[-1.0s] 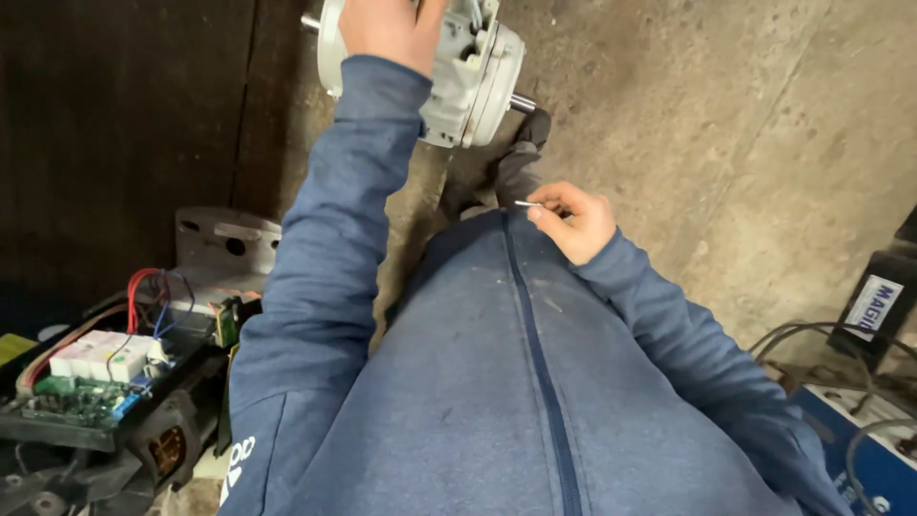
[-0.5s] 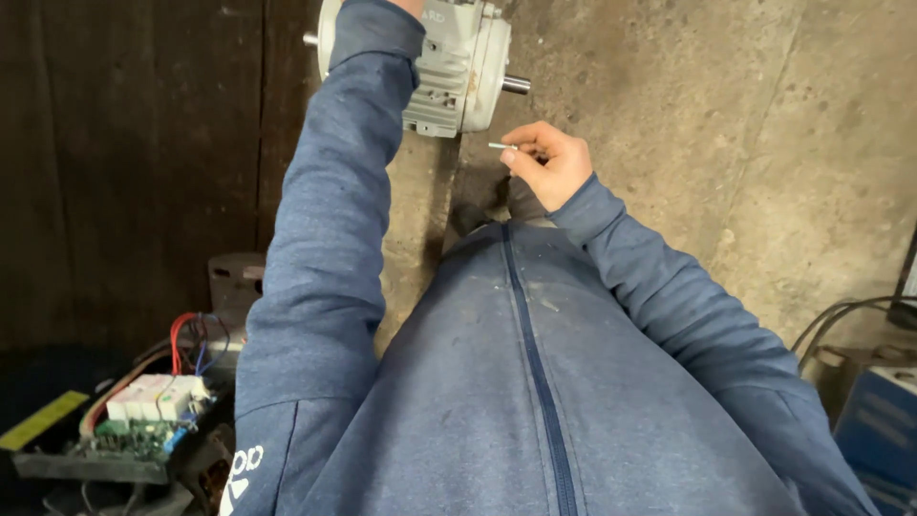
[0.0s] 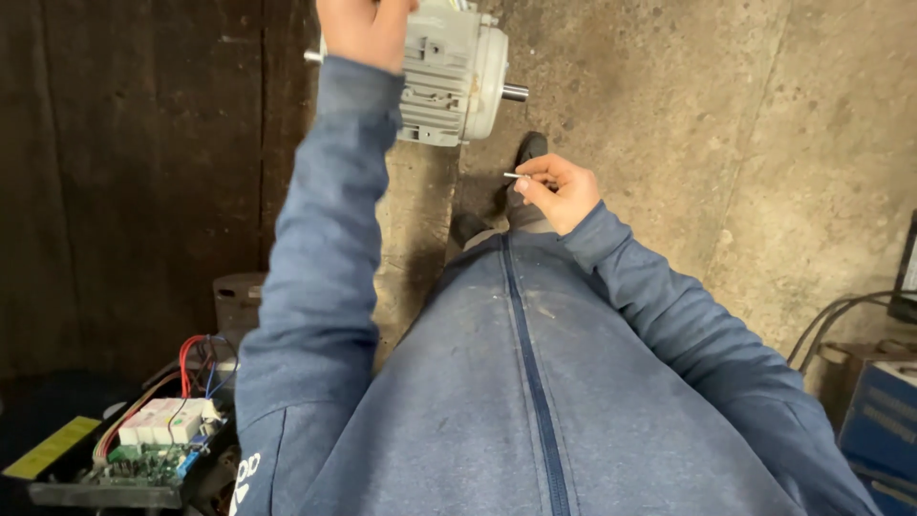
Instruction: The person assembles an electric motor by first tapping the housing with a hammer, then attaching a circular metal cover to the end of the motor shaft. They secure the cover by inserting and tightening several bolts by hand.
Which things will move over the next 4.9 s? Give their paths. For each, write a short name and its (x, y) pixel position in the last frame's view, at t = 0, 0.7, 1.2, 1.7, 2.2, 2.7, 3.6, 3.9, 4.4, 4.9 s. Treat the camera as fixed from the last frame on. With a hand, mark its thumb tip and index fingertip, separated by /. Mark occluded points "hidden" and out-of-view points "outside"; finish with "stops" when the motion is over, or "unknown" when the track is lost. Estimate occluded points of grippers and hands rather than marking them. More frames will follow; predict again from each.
long silver bolt: (517, 176) (513, 165) (529, 194) (530, 188) (531, 180) (514, 183) (498, 153) (498, 152) (486, 159) (494, 163)
small metal nut: hidden (451, 179) (410, 147) (391, 154) (390, 144) (426, 170) (459, 144) (458, 147) (464, 152) (465, 154)
right hand: (524, 181)/(524, 170) (518, 172)/(516, 160) (533, 198)/(532, 187) (535, 192)/(534, 180) (537, 185)/(535, 173) (523, 196)/(523, 180) (501, 158)/(506, 146) (501, 158)/(506, 145) (488, 173)/(493, 156) (501, 169)/(507, 159)

